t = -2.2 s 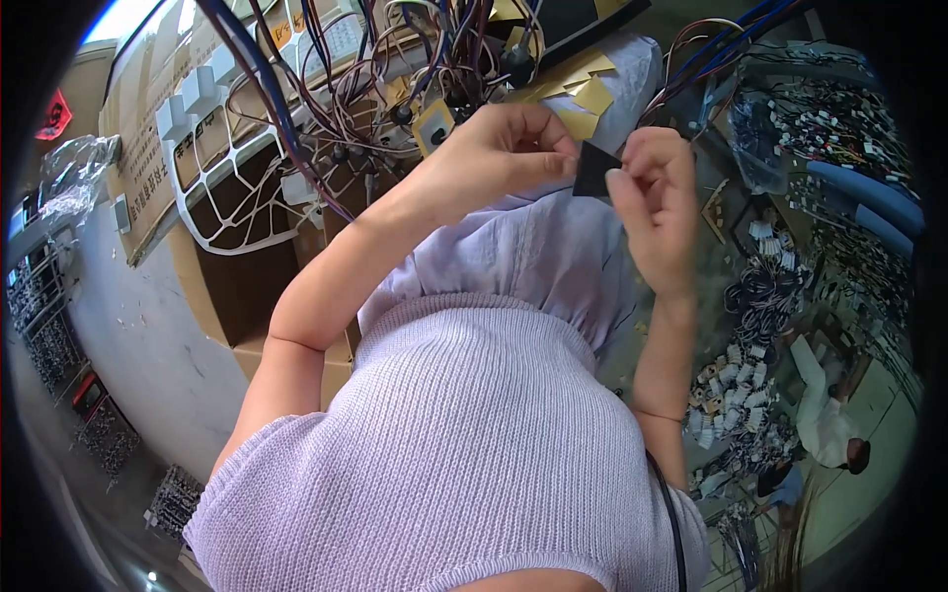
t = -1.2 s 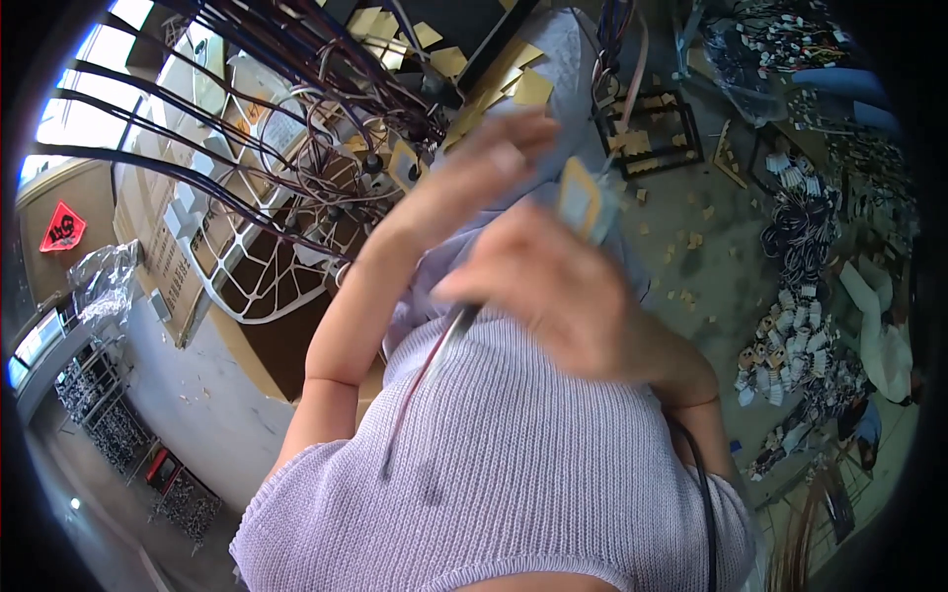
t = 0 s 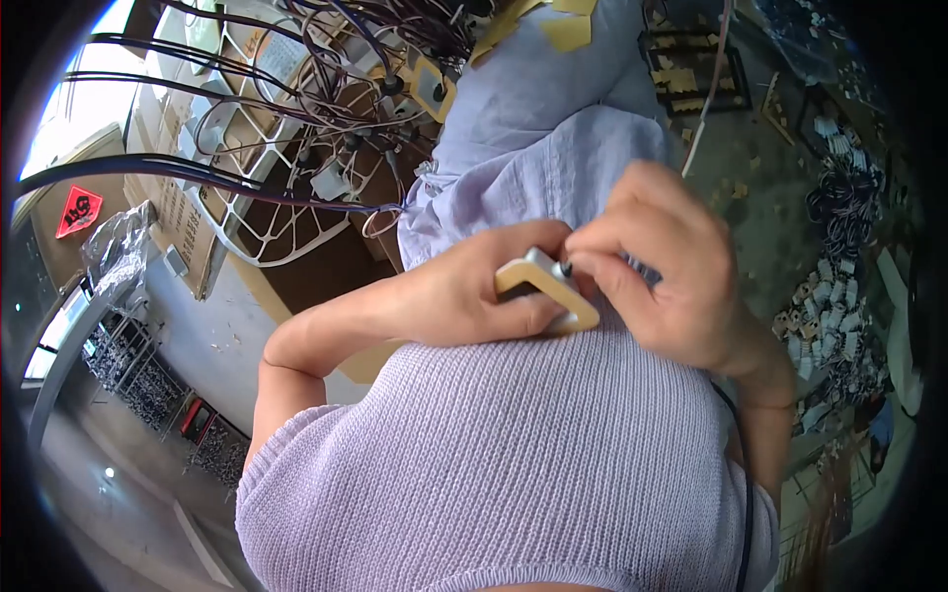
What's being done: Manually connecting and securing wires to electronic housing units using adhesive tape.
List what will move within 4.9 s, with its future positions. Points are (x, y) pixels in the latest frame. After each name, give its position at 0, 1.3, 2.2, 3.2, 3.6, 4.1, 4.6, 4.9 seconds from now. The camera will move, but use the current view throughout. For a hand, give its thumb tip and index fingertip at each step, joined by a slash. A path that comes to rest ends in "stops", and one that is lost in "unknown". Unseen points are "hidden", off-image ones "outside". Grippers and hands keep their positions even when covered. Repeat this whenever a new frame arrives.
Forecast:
gray square housing with yellow adhesive rim: (547, 292) (501, 97) (455, 212) (360, 198) (310, 230) hidden hidden hidden
multicolored wire harness: (573, 266) (503, 2) (641, 159) (164, 399) (224, 220) hidden hidden hidden
multicolored wire harness: hidden hidden outside hidden (848, 163) (689, 188) (394, 211) hidden
black adhesive tape piece: (566, 269) hidden hidden (431, 337) hidden hidden hidden hidden
left hand: (561, 314)/(580, 269) (495, 68)/(526, 56) (417, 199)/(466, 83) (98, 366)/(73, 339) (251, 221)/(265, 134) (629, 268)/(648, 159) (365, 230)/(355, 222) (162, 220)/(174, 192)
right hand: (592, 256)/(606, 255) (500, 193)/(491, 193) (583, 252)/(589, 231) unknown

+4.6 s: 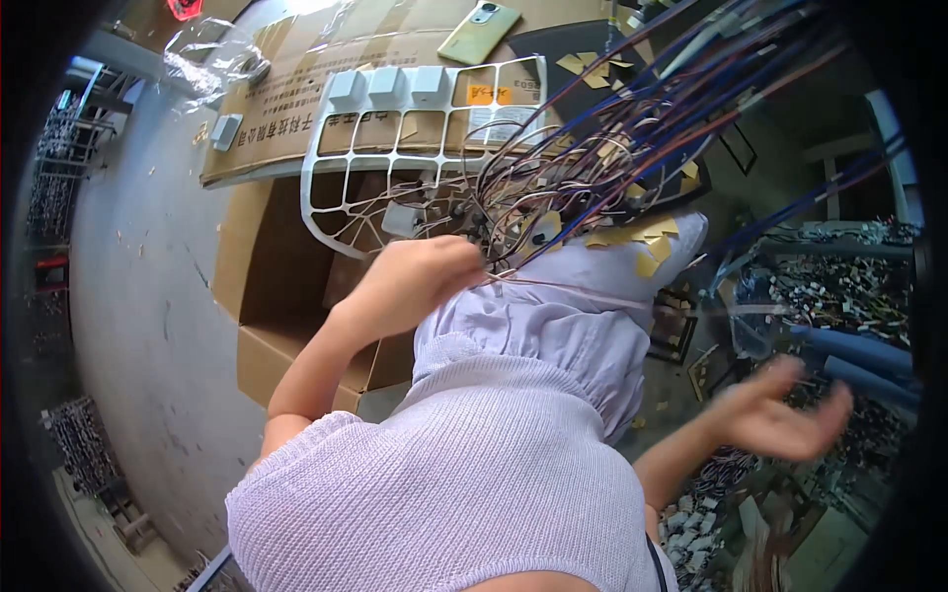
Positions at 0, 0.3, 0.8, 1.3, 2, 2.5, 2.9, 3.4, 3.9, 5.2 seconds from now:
gray square housing with yellow adhesive rim: (431, 84) (431, 84) (434, 92) (460, 58) (588, 279) (633, 276) (642, 271) (646, 276) (648, 282) (683, 337)
multicolored wire harness: (563, 289) hidden hidden hidden (751, 285) (770, 311) (772, 296) (773, 302) (773, 306) (701, 303)
left hand: (480, 281)/(473, 270) (378, 99)/(396, 98) (408, 74)/(413, 69) (415, 73)/(420, 70) (568, 326)/(572, 284) (625, 306)/(633, 278) (632, 303)/(644, 271) (636, 308)/(644, 275) (630, 319)/(646, 286) (666, 295)/(665, 292)
right hand: (790, 344)/(838, 398) (452, 146)/(460, 155) (432, 117)/(448, 77) (470, 49)/(463, 67) (650, 310)/(635, 244) (675, 317)/(695, 271) (679, 305)/(689, 287) (672, 311)/(684, 296) (665, 314)/(679, 299) (684, 311)/(681, 309)

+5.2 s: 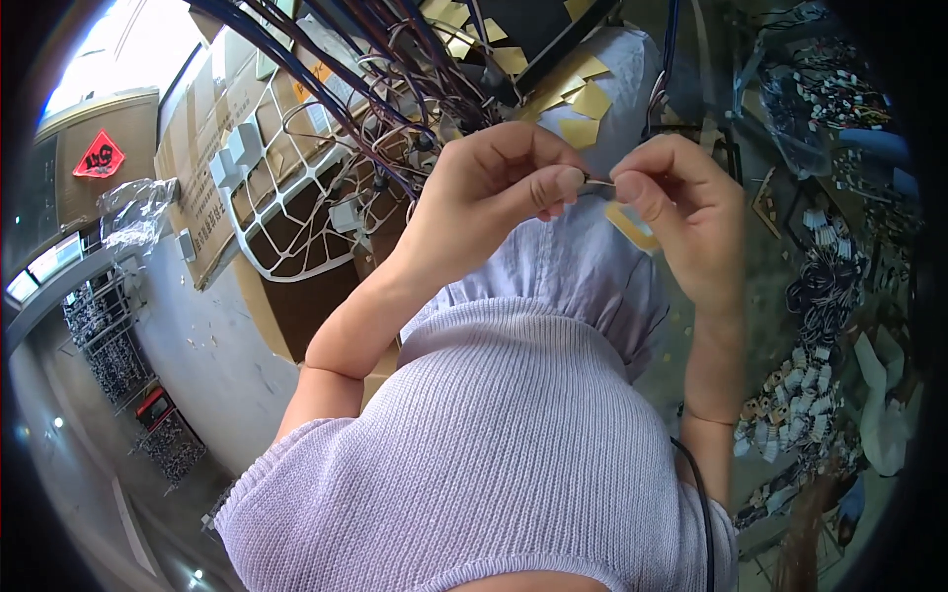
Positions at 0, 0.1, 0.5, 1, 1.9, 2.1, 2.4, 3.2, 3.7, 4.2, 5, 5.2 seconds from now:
gray square housing with yellow adhesive rim: (633, 225) (636, 215) (637, 237) hidden hidden (656, 234) (694, 224) (677, 203) (660, 189) (646, 186) (654, 198) (635, 189)
multicolored wire harness: (600, 184) (600, 177) (600, 188) (601, 208) (599, 215) (604, 199) (625, 207) (613, 184) (635, 197) (619, 178) (625, 201) (616, 197)
left hand: (572, 179)/(583, 168) (573, 176)/(586, 162) (566, 172)/(587, 162) (524, 112)/(607, 145) (514, 115)/(655, 181) (564, 172)/(638, 188) (549, 187)/(627, 195) (620, 203)/(622, 176) (629, 202)/(627, 196) (623, 209)/(626, 204) (614, 205)/(614, 198) (611, 205)/(613, 199)
right hand: (624, 183)/(625, 178) (623, 177)/(625, 177) (623, 187)/(628, 193) (627, 203)/(630, 201) (620, 217)/(626, 212) (648, 197)/(648, 187) (683, 214)/(683, 194) (648, 192)/(654, 184) outside (460, 17)/(462, 11) outside (460, 16)/(463, 7)

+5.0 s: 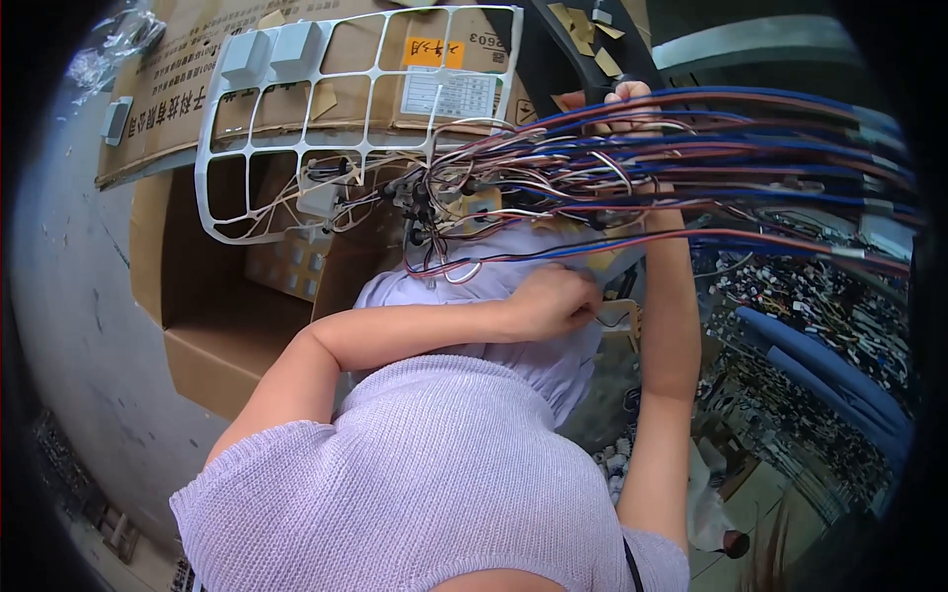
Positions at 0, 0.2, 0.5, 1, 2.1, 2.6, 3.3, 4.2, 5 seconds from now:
gray square housing with yellow adhesive rim: (618, 324) (606, 311) (603, 307) (613, 314) (627, 320) (614, 363) hidden (530, 349) (525, 424)
multicolored wire harness: (610, 324) (603, 317) (596, 316) (601, 307) (605, 313) (607, 301) (621, 320) (612, 325) (556, 411)
black adhesive tape piece: hidden hidden hidden (691, 180) (613, 315) (622, 312) (615, 313) hidden (559, 410)
left hand: (585, 316)/(586, 311) (582, 314)/(585, 310) (581, 312)/(581, 307) (583, 305)/(582, 303) (606, 315)/(600, 310) (604, 329)/(621, 300) (602, 295)/(618, 278) (549, 367)/(562, 335) (537, 431)/(536, 409)
right hand: (599, 98)/(603, 100) (567, 101)/(573, 96) (582, 90)/(588, 76) (703, 179)/(701, 165) (620, 319)/(673, 284) (628, 319)/(642, 311) (607, 322)/(624, 315) (640, 333)/(644, 327) (570, 409)/(583, 411)

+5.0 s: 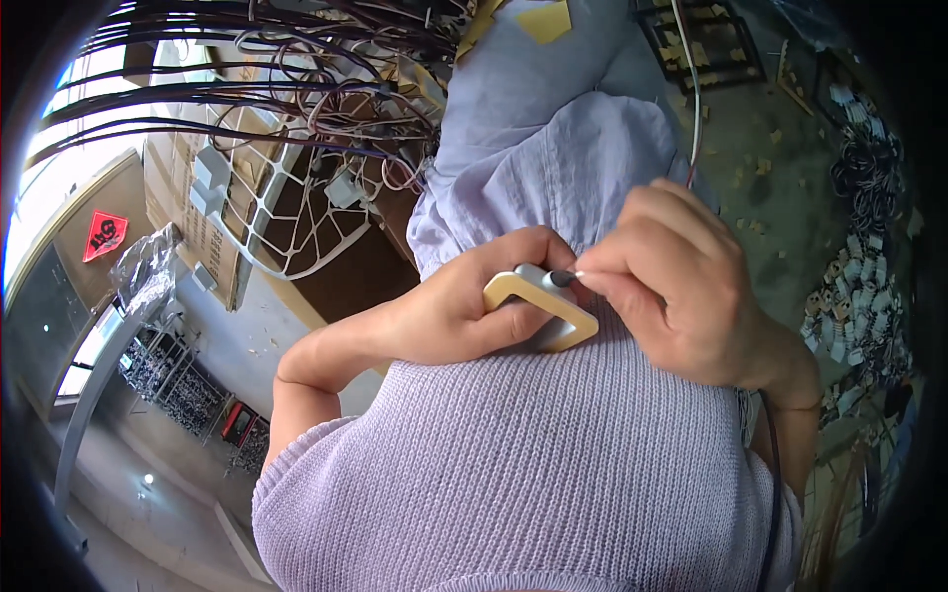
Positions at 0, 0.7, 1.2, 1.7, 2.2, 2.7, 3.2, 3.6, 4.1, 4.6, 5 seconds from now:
gray square housing with yellow adhesive rim: (541, 308) (534, 208) (516, 48) (559, 54) (333, 290) (239, 312) (272, 413) (273, 449) (327, 194) hidden hidden
multicolored wire harness: (578, 275) (536, 161) outside outside (563, 150) (342, 19) (314, 154) outside outside outside hidden
multicolored wire harness: hidden hidden hidden hidden outside outside outside outside (618, 2) (693, 28) outside
left hand: (552, 316)/(572, 275) (543, 217)/(560, 156) (470, 26)/outside (524, 20)/(555, 16) (280, 415)/(361, 293) (208, 310)/(223, 290) (232, 463)/(243, 447) (201, 490)/(207, 467) (258, 240)/(242, 227) (493, 150)/(528, 174) (395, 211)/(394, 205)
right hand: (598, 264)/(606, 264) (553, 141)/(568, 126) (520, 144)/(528, 132) (557, 168)/(557, 151) outside outside outside unknown

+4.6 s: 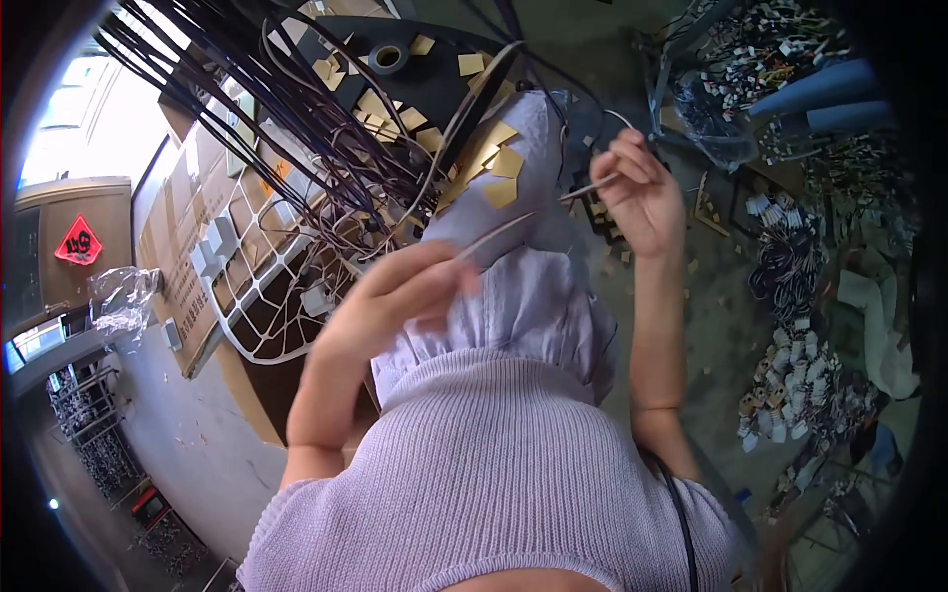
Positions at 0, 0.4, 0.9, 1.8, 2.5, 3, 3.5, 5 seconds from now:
gray square housing with yellow adhesive rim: (221, 238) (221, 238) (221, 238) (237, 231) (240, 251) (354, 339) hidden hidden
gray square housing with yellow adhesive rim: (206, 259) (206, 259) (206, 259) (218, 249) (219, 241) (213, 256) hidden (208, 243)
white plastic grid sheet: (271, 266) (271, 266) (271, 266) (259, 255) (249, 254) (267, 249) (290, 259) (320, 245)
multicolored wire harness: (585, 189) (547, 133) hidden hidden hidden hidden hidden hidden
left hand: (453, 274)/(473, 294) (369, 318)/(369, 314) (193, 258)/(189, 247) (212, 237)/(213, 228) (214, 237)/(212, 228) (202, 265)/(180, 263) (421, 345)/(422, 334) (353, 183)/(358, 187)
right hand: (638, 148)/(643, 145) (553, 215)/(576, 174) (229, 282)/(228, 251) (241, 247)/(240, 207) (221, 198)/(237, 193) (263, 248)/(244, 215) (275, 183)/(262, 178) (281, 234)/(267, 220)

